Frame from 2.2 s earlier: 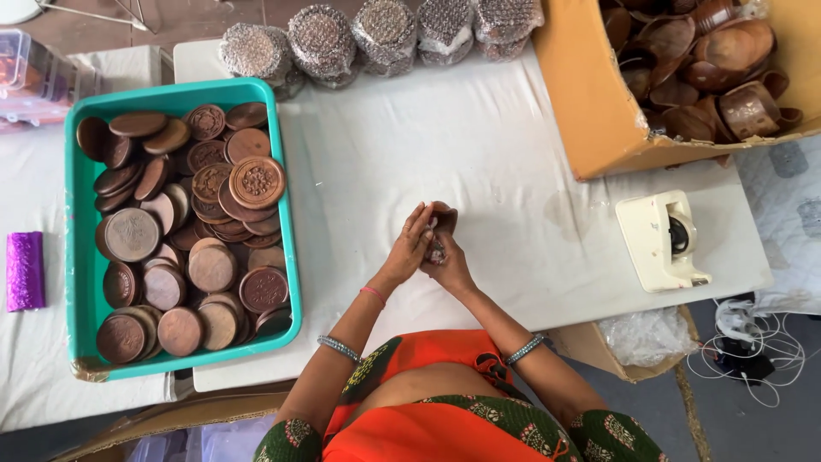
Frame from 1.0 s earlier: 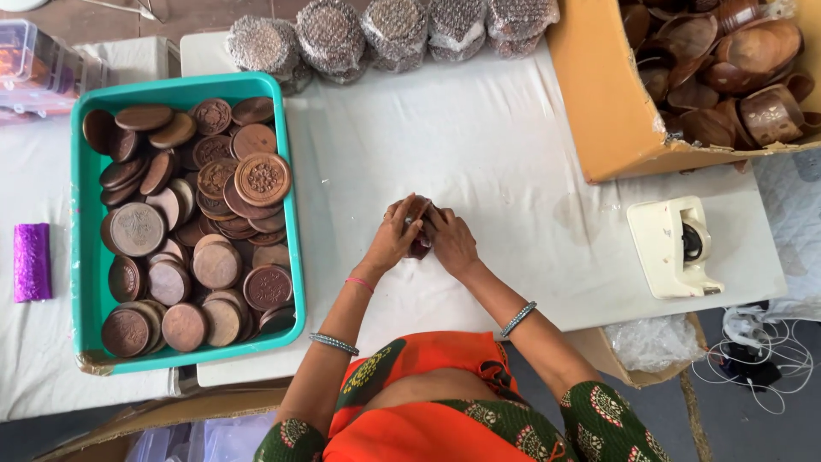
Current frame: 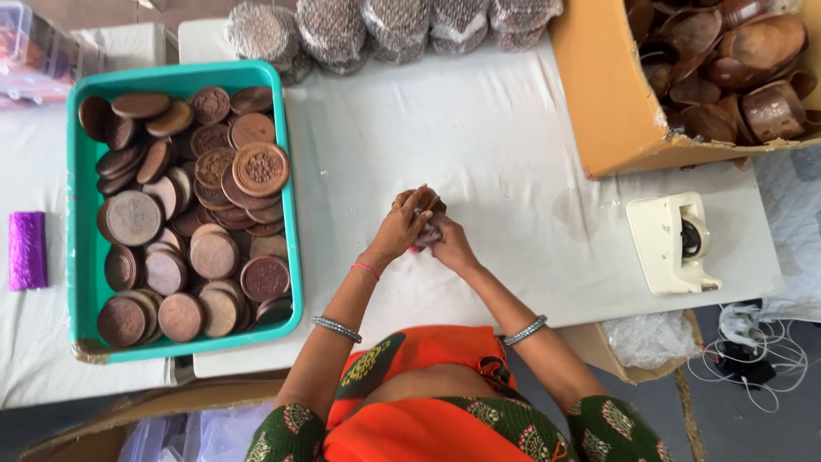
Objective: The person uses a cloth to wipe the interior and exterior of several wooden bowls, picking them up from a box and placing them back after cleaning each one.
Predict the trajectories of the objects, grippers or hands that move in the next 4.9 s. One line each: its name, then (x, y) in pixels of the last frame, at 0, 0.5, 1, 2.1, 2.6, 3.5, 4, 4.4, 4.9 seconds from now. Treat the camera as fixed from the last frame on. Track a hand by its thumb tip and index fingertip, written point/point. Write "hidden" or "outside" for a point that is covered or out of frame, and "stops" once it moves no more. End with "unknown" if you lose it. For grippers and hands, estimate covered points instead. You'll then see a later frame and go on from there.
round wooden bowl: (423, 209) (429, 210) (415, 196) (438, 193) stops
pink floral cloth: (425, 237) (424, 246) (424, 230) (468, 215) (440, 219) (469, 208) (438, 236) (435, 229) (435, 246)
left hand: (429, 211)/(423, 185) (435, 213)/(432, 187) (414, 200)/(403, 176) (445, 198)/(433, 165) (440, 201)/(432, 170) (452, 187)/(445, 161) (444, 199)/(439, 171) (429, 201)/(431, 169) (434, 218)/(428, 171)
right hand: (432, 239)/(426, 217) (418, 250)/(421, 222) (411, 244)/(416, 226) (462, 224)/(478, 199) (433, 227)/(439, 207) (457, 212)/(449, 199) (434, 240)/(431, 216) (422, 236)/(431, 212) (421, 239)/(423, 217)

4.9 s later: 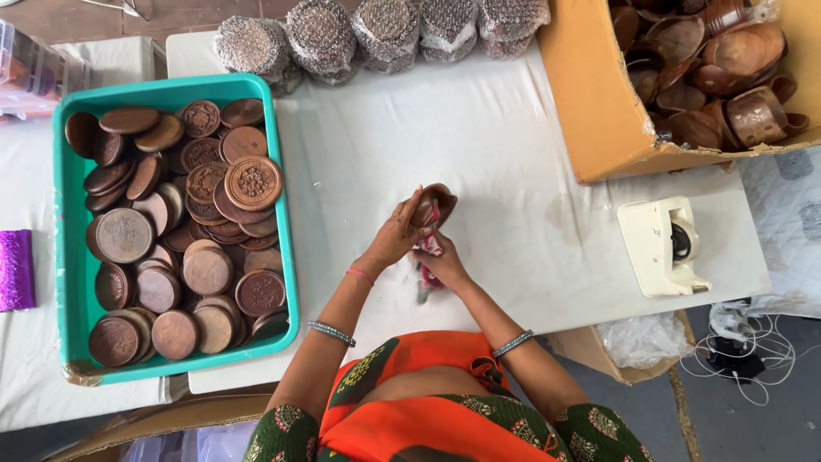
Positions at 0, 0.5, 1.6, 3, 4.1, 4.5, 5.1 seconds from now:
round wooden bowl: (432, 207) (409, 214) (390, 218) stops
pink floral cloth: (428, 258) (478, 254) (471, 242) (492, 240) (456, 256) stops
left hand: (427, 231)/(420, 185) (400, 217)/(384, 186) (463, 225)/(471, 215) (444, 224)/(444, 230) (450, 243)/(454, 233) (436, 250)/(440, 231) (414, 224)/(437, 223)
right hand: (415, 252)/(416, 230) (497, 246)/(501, 232) (481, 251)/(495, 214) (535, 235)/(551, 215) (483, 250)/(478, 239) (483, 258)/(475, 241) (490, 247)/(493, 251)

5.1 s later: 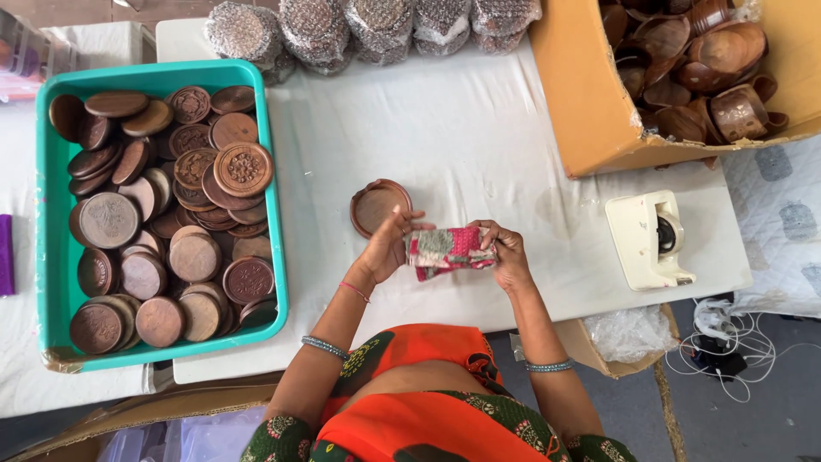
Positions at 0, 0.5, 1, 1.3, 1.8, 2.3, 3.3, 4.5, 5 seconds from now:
round wooden bowl: (381, 209) (381, 209) (381, 209) (383, 213) (382, 207) (390, 209) (391, 212) (395, 208) (397, 197)
pink floral cloth: (450, 249) (451, 241) (398, 209) (379, 211) (388, 233) (388, 234) (400, 215) (396, 242) (414, 204)
left hand: (404, 217)/(427, 216) (439, 251)/(436, 240) (366, 256)/(370, 250) (348, 253)/(351, 249) (380, 207)/(367, 182) (390, 203)/(386, 179) (391, 203)/(387, 179) (394, 221)/(370, 186) (398, 196)/(382, 164)
right hand: (480, 241)/(484, 245) (470, 239)/(457, 226) (411, 215)/(400, 198) (365, 255)/(366, 230) (389, 221)/(382, 206) (389, 233)/(376, 220) (399, 236)/(385, 228) (387, 245)/(390, 238) (410, 223)/(402, 210)

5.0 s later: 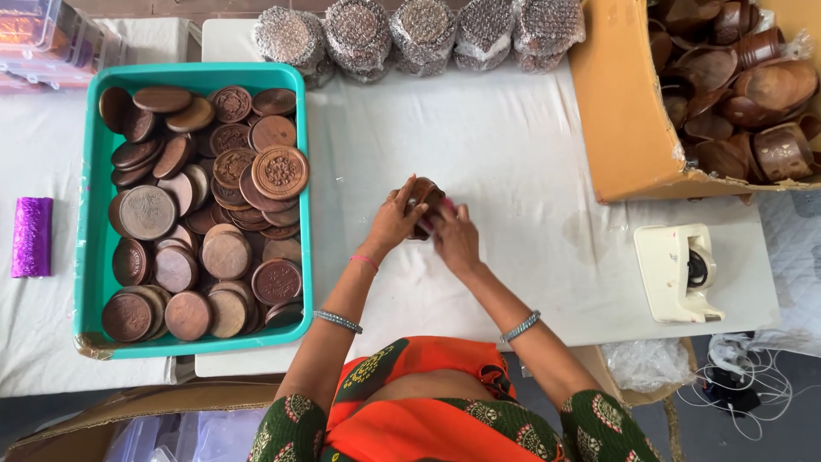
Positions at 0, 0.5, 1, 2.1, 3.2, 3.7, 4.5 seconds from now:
pink floral cloth: (440, 214) (439, 219) (437, 220) (423, 242) (446, 209) (439, 212) (431, 224)
left hand: (425, 205)/(412, 173) (429, 209)/(420, 175) (426, 205)/(417, 170) (426, 227)/(410, 185) (434, 212)/(426, 177) stops
right hand: (434, 233)/(427, 220) (430, 239)/(419, 222) (434, 236)/(421, 220) (413, 242)/(420, 239) (436, 226)/(429, 213) (434, 236)/(425, 224) (415, 239)/(420, 233)

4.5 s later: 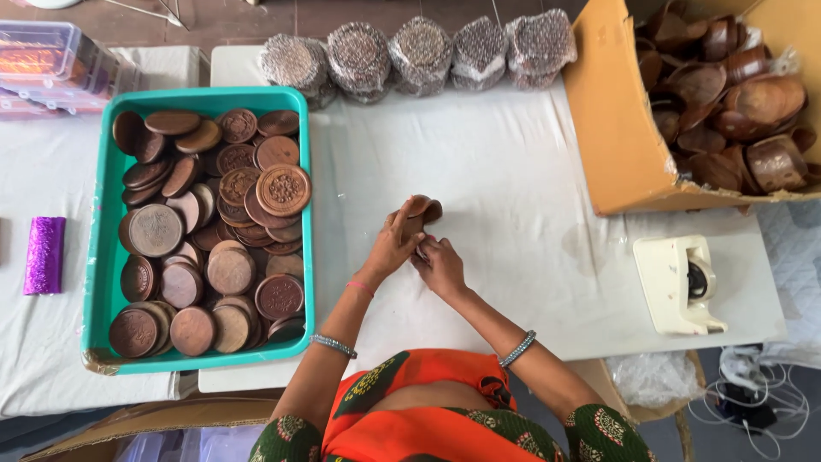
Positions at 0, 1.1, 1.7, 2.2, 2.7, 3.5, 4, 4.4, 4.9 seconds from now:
round wooden bowl: (419, 218) (419, 222) (426, 227) (426, 227) (425, 225) (427, 224) (412, 231) (405, 242) (430, 240)
pink floral cloth: (428, 244) (438, 216) (426, 269) (446, 204) (443, 238) (448, 231) (443, 266) (472, 281) (457, 264)
left hand: (424, 232)/(409, 196) (421, 231)/(402, 199) (427, 238)/(410, 202) (426, 242)/(411, 203) (425, 244)/(413, 206) (427, 240)/(414, 202) (404, 233)/(388, 209) (397, 266)/(379, 236) (425, 257)/(428, 253)
right hand: (413, 259)/(417, 252) (436, 240)/(422, 219) (432, 265)/(424, 256) (448, 233)/(433, 204) (446, 235)/(442, 216) (439, 252)/(430, 235) (440, 278)/(427, 262) (474, 281)/(473, 261) (458, 267)/(457, 243)

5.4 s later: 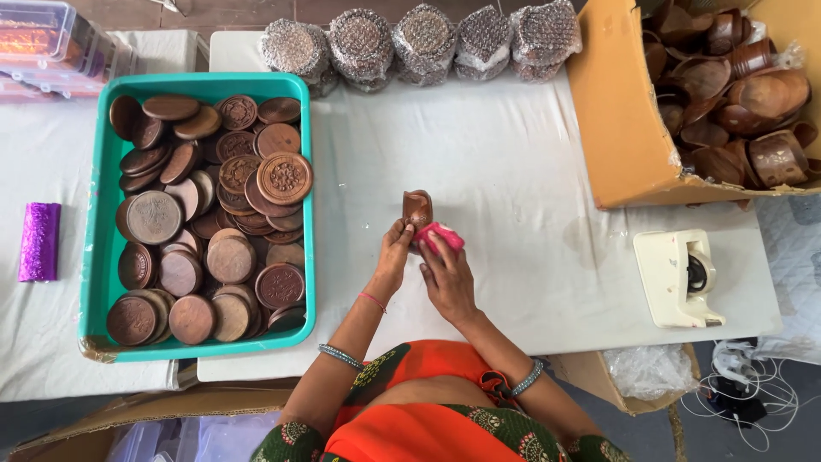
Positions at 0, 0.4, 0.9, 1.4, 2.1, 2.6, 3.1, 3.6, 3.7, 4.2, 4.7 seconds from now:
round wooden bowl: (417, 216) (413, 222) (416, 230) (423, 227) (424, 229) (421, 264) (423, 233) (427, 229) (426, 217) (426, 225) (428, 210)
pink floral cloth: (440, 239) (437, 204) (456, 248) (446, 203) (450, 206) (439, 243) (460, 211) (448, 233) (457, 223) (446, 200) (437, 212)
left hand: (410, 224)/(419, 222) (404, 227)/(413, 221) (428, 258)/(417, 237) (428, 260)/(428, 237) (425, 263)/(424, 250) (433, 296)/(427, 274) (432, 259)/(433, 255) (432, 263)/(428, 247) (434, 256)/(428, 235) (428, 260)/(420, 253) (427, 248)/(429, 243)
right hand: (425, 264)/(423, 239) (422, 219)/(418, 202) (447, 249)/(444, 235) (429, 218)/(425, 206) (431, 223)/(424, 207) (441, 243)/(432, 238) (445, 222)/(442, 209) (438, 247)/(434, 231) (443, 239)/(440, 222) (432, 198)/(426, 192) (425, 236)/(415, 218)

